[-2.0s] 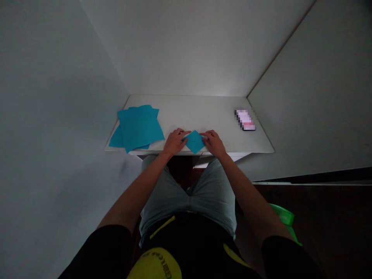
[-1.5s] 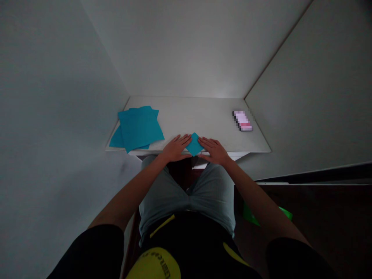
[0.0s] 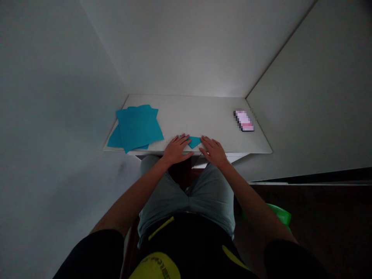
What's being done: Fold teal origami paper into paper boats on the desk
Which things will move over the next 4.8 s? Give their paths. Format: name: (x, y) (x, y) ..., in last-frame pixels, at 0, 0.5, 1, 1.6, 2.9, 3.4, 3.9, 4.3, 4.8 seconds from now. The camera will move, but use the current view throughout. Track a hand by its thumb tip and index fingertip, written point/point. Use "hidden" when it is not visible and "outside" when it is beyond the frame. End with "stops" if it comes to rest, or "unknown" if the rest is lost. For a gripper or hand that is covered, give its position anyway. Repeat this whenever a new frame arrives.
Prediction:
teal folded paper boat: (194, 142) (193, 134) (193, 134) (191, 135) (194, 136) (194, 134) (192, 137) (194, 133) (194, 130)
left hand: (192, 153)/(192, 140) (190, 136)/(189, 138) (188, 128)/(188, 130) (188, 128)/(188, 131) (191, 136)/(192, 129) (189, 134)/(189, 131) (190, 132)/(190, 135) (188, 128)/(188, 131) (179, 125)/(178, 129)
right hand: (200, 149)/(198, 138) (209, 132)/(206, 132) (194, 137)/(193, 135) (194, 139)/(193, 134) (196, 136)/(194, 131) (197, 138)/(195, 132) (195, 135)/(195, 138) (200, 130)/(200, 134) (207, 127)/(209, 131)

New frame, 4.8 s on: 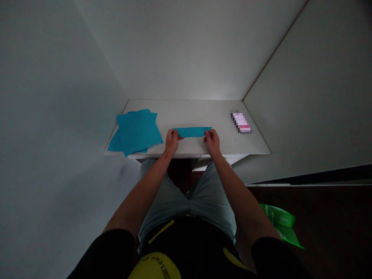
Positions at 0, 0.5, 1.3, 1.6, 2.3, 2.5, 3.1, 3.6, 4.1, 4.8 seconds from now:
teal folded paper boat: (192, 133) (192, 137) (190, 139) (187, 140) (189, 140) (190, 140) (226, 120) (229, 114) stops
teal origami paper sheet: (139, 132) (139, 132) (139, 132) (139, 132) (139, 132) (139, 132) (139, 132) (139, 132) (136, 129) (182, 137)
left hand: (178, 128)/(177, 132) (187, 135)/(185, 136) (193, 149)/(193, 139) (192, 149)/(192, 140) (182, 143)/(181, 136) (181, 142)/(182, 138) (184, 144)/(179, 132) (181, 143)/(177, 131) (147, 142)/(149, 136) (191, 152)/(194, 150)
right hand: (205, 130)/(207, 134) (196, 137)/(200, 140) (198, 135)/(200, 132) (190, 143)/(187, 135) (199, 144)/(200, 133) (203, 143)/(201, 140) (234, 127)/(231, 125) (206, 133)/(206, 126) (203, 134)/(203, 130) (199, 147)/(193, 139)

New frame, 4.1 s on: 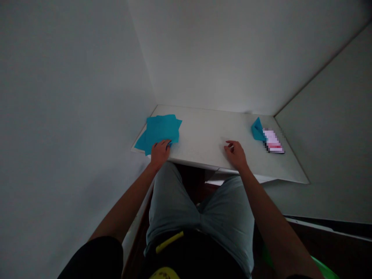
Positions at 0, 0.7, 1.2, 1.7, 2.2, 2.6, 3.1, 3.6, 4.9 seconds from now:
teal origami paper sheet: (161, 133) (204, 147) (211, 144) (214, 145) (214, 146) (213, 147) (213, 151) (215, 152) (215, 158)
left hand: (169, 145)/(171, 140) (211, 163)/(214, 162) (192, 161)/(191, 148) (196, 150)/(194, 152) (208, 154)/(210, 145) (201, 149)/(200, 140) (204, 155)/(208, 148) (207, 165)/(208, 150) (207, 153)/(213, 154)
right hand: (225, 147)/(225, 143) (219, 160)/(214, 150) (224, 156)/(220, 157) (227, 151)/(233, 142) (220, 157)/(217, 149) (214, 163)/(215, 150) (219, 155)/(220, 149) (218, 157)/(218, 147) (221, 158)/(219, 150)

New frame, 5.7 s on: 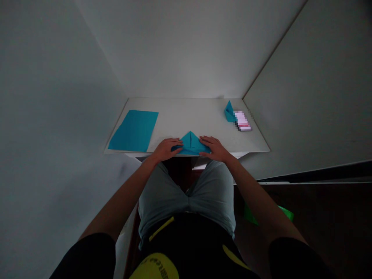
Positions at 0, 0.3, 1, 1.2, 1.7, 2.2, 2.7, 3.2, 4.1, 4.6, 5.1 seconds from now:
left hand: (182, 150)/(184, 146) (183, 150)/(184, 146) (181, 144)/(187, 139) (188, 153)/(194, 144) (192, 157)/(192, 141) (190, 146)/(187, 134) (186, 152)/(188, 146) (191, 150)/(191, 140) (190, 148)/(191, 142) (189, 142)/(189, 140) (189, 141)/(188, 137)
right hand: (199, 155)/(197, 139) (197, 156)/(194, 142) (199, 142)/(195, 138) (192, 151)/(189, 140) (192, 160)/(193, 141) (196, 146)/(201, 130) (197, 150)/(193, 143) (193, 151)/(193, 144) (195, 151)/(194, 140) (200, 142)/(198, 138) (202, 140)/(201, 139)

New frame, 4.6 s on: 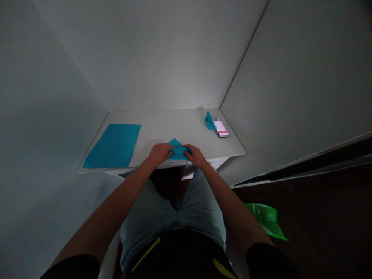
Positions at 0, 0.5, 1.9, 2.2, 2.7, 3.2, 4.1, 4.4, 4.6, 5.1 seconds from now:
teal origami paper sheet: (177, 150) (177, 150) (177, 152) (178, 151) (178, 150) (178, 152) (177, 152) (177, 157) stops
left hand: (173, 152)/(173, 150) (173, 151)/(172, 148) (163, 154)/(163, 153) (162, 152)/(162, 144) (181, 164)/(180, 151) (179, 164)/(180, 151) (164, 151)/(164, 145) (164, 163)/(170, 157) (162, 166)/(168, 160) (166, 154)/(166, 151)
right hand: (184, 151)/(181, 147) (185, 149)/(185, 148) (188, 152)/(188, 151) (189, 150)/(189, 143) (179, 160)/(178, 150) (183, 163)/(179, 155) (188, 146)/(187, 140) (189, 157)/(183, 154) (189, 164)/(184, 154) (191, 161)/(186, 156)

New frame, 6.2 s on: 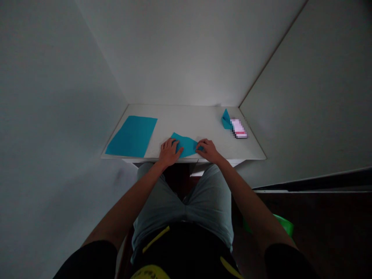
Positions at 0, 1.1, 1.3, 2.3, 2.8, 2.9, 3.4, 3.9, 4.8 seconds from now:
left hand: (182, 148)/(180, 142) (174, 145)/(173, 138) (175, 145)/(173, 139) (175, 146)/(175, 145) (175, 145)/(175, 143) (174, 146)/(175, 140) (174, 147)/(176, 141) (171, 143)/(172, 140) (176, 151)/(177, 144)
right hand: (196, 150)/(196, 147) (202, 149)/(199, 141) (201, 149)/(199, 141) (203, 150)/(200, 150) (201, 150)/(203, 150) (203, 149)/(202, 146) (200, 147)/(200, 143) (201, 144)/(201, 143) (203, 141)/(205, 142)

